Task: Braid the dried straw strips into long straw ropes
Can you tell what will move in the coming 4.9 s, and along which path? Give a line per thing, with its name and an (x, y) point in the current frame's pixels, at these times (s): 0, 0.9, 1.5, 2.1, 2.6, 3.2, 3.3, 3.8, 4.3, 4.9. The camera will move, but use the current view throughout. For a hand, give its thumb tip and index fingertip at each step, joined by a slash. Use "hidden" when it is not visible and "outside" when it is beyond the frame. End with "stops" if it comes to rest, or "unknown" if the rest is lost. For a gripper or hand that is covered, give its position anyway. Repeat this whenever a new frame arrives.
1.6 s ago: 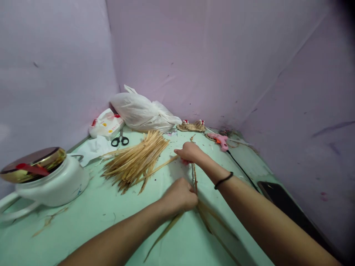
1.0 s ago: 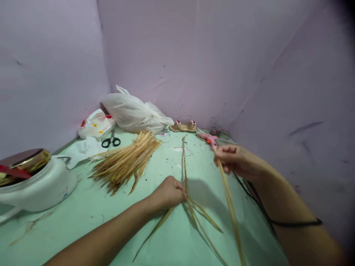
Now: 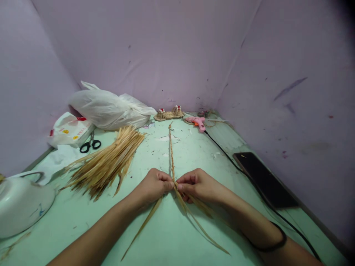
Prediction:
single dried straw strip: (202, 207) (177, 225) (171, 226) (174, 234) (169, 241) (170, 234) (170, 234) (162, 235) (164, 234) (165, 235)
left hand: (174, 186)/(172, 192) (171, 188)/(167, 194) (174, 185)/(169, 194) (173, 188)/(170, 191) (169, 192)/(166, 200) (173, 178)/(171, 177) (180, 182)/(178, 188) (173, 190)/(170, 196) (175, 189)/(173, 196) (178, 191)/(174, 197)
right hand: (177, 188)/(181, 196) (170, 185)/(175, 186) (170, 184)/(180, 190) (174, 185)/(177, 187) (173, 188)/(173, 189) (174, 185)/(177, 187) (173, 186)/(175, 186) (178, 188)/(177, 190) (178, 200)/(176, 208) (178, 190)/(180, 192)

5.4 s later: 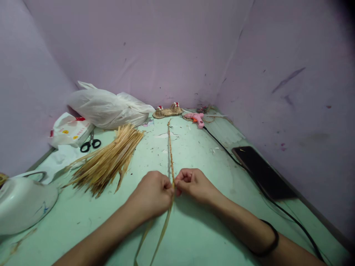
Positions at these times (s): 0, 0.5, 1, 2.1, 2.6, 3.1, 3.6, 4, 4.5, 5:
left hand: (172, 191)/(168, 202) (182, 191)/(174, 204) (178, 182)/(176, 190) (173, 189)/(173, 193) (178, 188)/(175, 191) (171, 188)/(165, 195) (181, 204)/(180, 208) (179, 189)/(177, 193) (170, 192)/(169, 197) (172, 195)/(174, 199)
right hand: (177, 186)/(177, 187) (176, 185)/(178, 184) (176, 183)/(177, 184) (177, 200)/(176, 207) (176, 179)/(177, 184) (178, 190)/(178, 193) (176, 190)/(175, 191) (174, 191)/(175, 193) (183, 193)/(181, 199) (182, 218)/(180, 222)

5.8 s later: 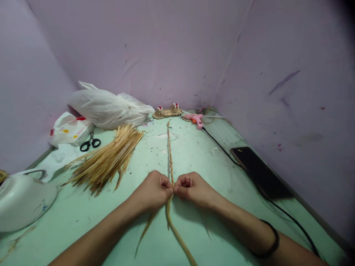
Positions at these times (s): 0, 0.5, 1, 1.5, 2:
left hand: (170, 193)/(169, 199) (173, 210)/(173, 212) (177, 189)/(176, 197) (171, 193)/(168, 199) (174, 191)/(169, 199)
right hand: (177, 192)/(178, 195) (174, 193)/(174, 193) (173, 190)/(174, 195) (179, 191)/(179, 197) (201, 175)/(202, 181)

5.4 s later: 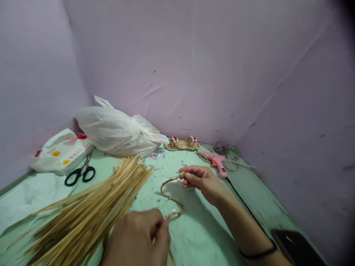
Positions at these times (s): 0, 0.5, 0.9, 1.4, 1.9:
braided straw rope: (176, 202) (179, 194) (174, 196) (177, 208) (176, 201)
left hand: (165, 221)/(158, 243) (179, 194)/(178, 201) (171, 193)/(172, 195) (171, 205)/(174, 206) (169, 199)/(171, 198)
right hand: (184, 175)/(180, 172) (181, 193)/(180, 190) (178, 191)/(177, 192) (184, 203)/(177, 204) (180, 194)/(183, 197)

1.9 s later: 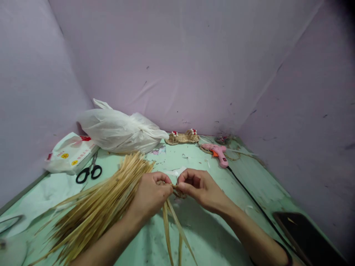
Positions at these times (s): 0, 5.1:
right hand: (178, 183)/(181, 186) (185, 154)/(183, 156)

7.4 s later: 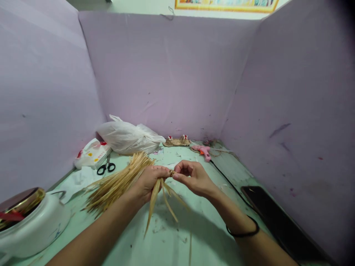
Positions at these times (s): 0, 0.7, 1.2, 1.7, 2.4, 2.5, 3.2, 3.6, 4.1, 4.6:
braided straw rope: (171, 174) (174, 169) (184, 167) (181, 166) (178, 169) (175, 168) (176, 169) (180, 171) (171, 179) (171, 175)
left hand: (173, 174)/(169, 176) (174, 185)/(176, 186) (178, 193)/(181, 191) (164, 170)/(164, 176) (170, 176)/(172, 180) (167, 176)/(169, 180) (167, 179)/(169, 181) (172, 179)/(168, 189) (169, 176)/(168, 184) (170, 171)/(171, 178)
right hand: (173, 177)/(177, 176) (178, 166)/(180, 166) (188, 155)/(184, 164) (195, 174)/(189, 165) (177, 164)/(178, 165) (177, 164)/(174, 165) (177, 169)/(178, 169) (180, 167)/(179, 166) (170, 181)/(178, 174) (172, 174)/(169, 179)

